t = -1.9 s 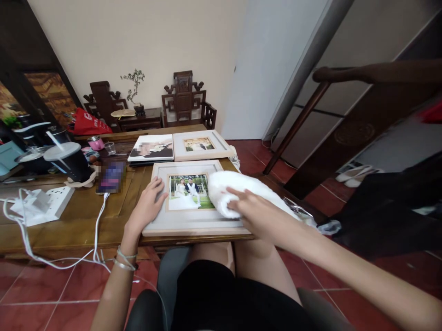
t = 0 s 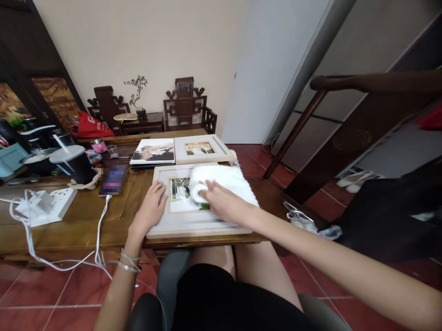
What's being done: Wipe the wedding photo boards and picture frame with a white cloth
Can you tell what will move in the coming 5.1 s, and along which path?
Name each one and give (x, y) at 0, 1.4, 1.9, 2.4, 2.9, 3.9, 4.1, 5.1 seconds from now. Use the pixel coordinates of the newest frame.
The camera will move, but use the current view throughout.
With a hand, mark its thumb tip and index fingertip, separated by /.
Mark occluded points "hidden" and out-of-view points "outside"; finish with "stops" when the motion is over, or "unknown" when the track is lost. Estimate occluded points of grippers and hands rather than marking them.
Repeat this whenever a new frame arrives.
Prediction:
white fluffy cloth: (220, 184) (212, 201) (196, 170) (203, 205) (187, 174) (231, 204) (226, 208) (239, 177)
left hand: (168, 194)/(169, 186) (166, 195)/(168, 186) (165, 195)/(169, 186) (165, 195)/(168, 186) (165, 188)/(163, 174) (165, 195)/(168, 186) stops
right hand: (217, 200)/(201, 196) (215, 221)/(201, 226) (192, 188)/(179, 183) (207, 226)/(190, 232) (177, 190)/(168, 188) (239, 227)/(222, 235) (232, 229)/(218, 238) (236, 190)/(223, 193)

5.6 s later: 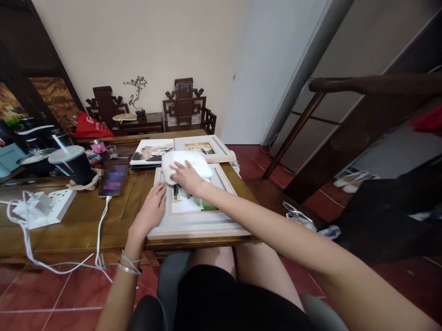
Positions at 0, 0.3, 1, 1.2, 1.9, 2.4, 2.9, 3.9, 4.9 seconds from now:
white fluffy cloth: (186, 166) (225, 165) (238, 187) (226, 165) (235, 197) (222, 174) (223, 189) (204, 170) (189, 169)
right hand: (179, 179)/(173, 180) (217, 173)/(211, 176) (251, 202)/(236, 209) (230, 177)/(220, 181) (247, 210)/(229, 215) (216, 186)/(208, 188) (219, 208)/(205, 207) (201, 188)/(186, 184) (182, 185)/(173, 183)

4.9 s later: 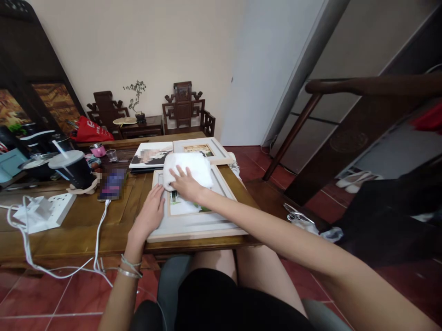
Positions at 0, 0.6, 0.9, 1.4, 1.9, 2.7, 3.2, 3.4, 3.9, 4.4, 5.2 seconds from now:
white fluffy cloth: (188, 172) (190, 189) (180, 173) (185, 210) (194, 218) (200, 216) (235, 205) (206, 210) (254, 204) (238, 187) (181, 170)
left hand: (164, 198)/(167, 187) (164, 195)/(165, 182) (166, 192)/(161, 175) (160, 187)/(163, 181) (163, 191)/(165, 185) (166, 193)/(168, 188) (167, 196)/(167, 189) stops
right hand: (180, 188)/(172, 186) (193, 209)/(177, 211) (169, 190)/(162, 185) (179, 236)/(172, 239) (187, 248)/(183, 250) (196, 246)/(188, 249) (249, 228)/(227, 237) (217, 233)/(199, 241) (259, 226)/(240, 231) (240, 203)/(223, 205) (179, 181)/(173, 186)

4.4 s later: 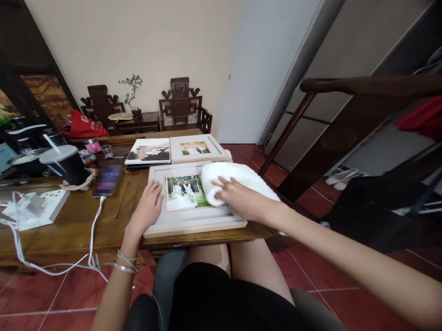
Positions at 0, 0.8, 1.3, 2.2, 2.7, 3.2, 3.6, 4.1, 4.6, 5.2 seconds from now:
white fluffy cloth: (233, 183) (177, 167) (217, 163) (220, 173) (218, 176) (231, 191) (219, 185) (218, 186) (213, 179) (222, 204)
right hand: (235, 199)/(219, 201) (175, 178)/(169, 182) (215, 172)/(209, 178) (228, 184)/(217, 191) (223, 188)/(211, 192) (240, 209)/(226, 215) (232, 194)/(215, 198) (225, 201)/(215, 207) (211, 193)/(200, 193) (227, 220)/(215, 229)

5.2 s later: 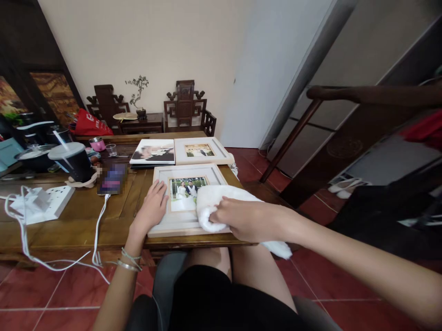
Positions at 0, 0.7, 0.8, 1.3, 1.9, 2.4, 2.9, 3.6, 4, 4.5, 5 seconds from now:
white fluffy cloth: (228, 206) (217, 183) (222, 195) (205, 173) (207, 207) (196, 173) (198, 202) (188, 186) (188, 187) (186, 217) (224, 209)
left hand: (168, 195)/(168, 186) (168, 195)/(168, 185) (168, 196)/(167, 185) (167, 196)/(168, 186) (167, 195)/(169, 186) (167, 195)/(168, 185) (165, 194)/(168, 185) (165, 183)/(163, 172) (162, 180)/(163, 172) (159, 178)/(165, 177) (168, 190)/(167, 183)
right hand: (233, 223)/(221, 231) (215, 199)/(202, 200) (223, 215)/(209, 217) (201, 189)/(187, 185) (216, 228)/(197, 235) (193, 189)/(180, 185) (204, 220)/(186, 223) (177, 204)/(167, 203) (181, 206)/(171, 208) (173, 248)/(169, 248) (218, 233)/(215, 240)

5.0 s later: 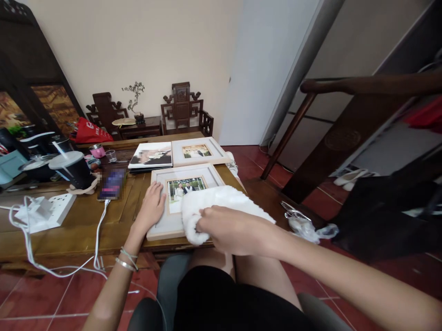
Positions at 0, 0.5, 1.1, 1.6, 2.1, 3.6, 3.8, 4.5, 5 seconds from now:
white fluffy cloth: (218, 209) (226, 205) (226, 206) (230, 176) (240, 202) (230, 199) (220, 178) (241, 218) (213, 171)
right hand: (213, 233)/(210, 241) (223, 228)/(217, 235) (231, 229)/(220, 240) (227, 189)/(219, 194) (262, 216)/(244, 225) (249, 209)/(231, 216) (227, 187)/(214, 191) (268, 225)/(250, 235) (211, 181)/(204, 185)

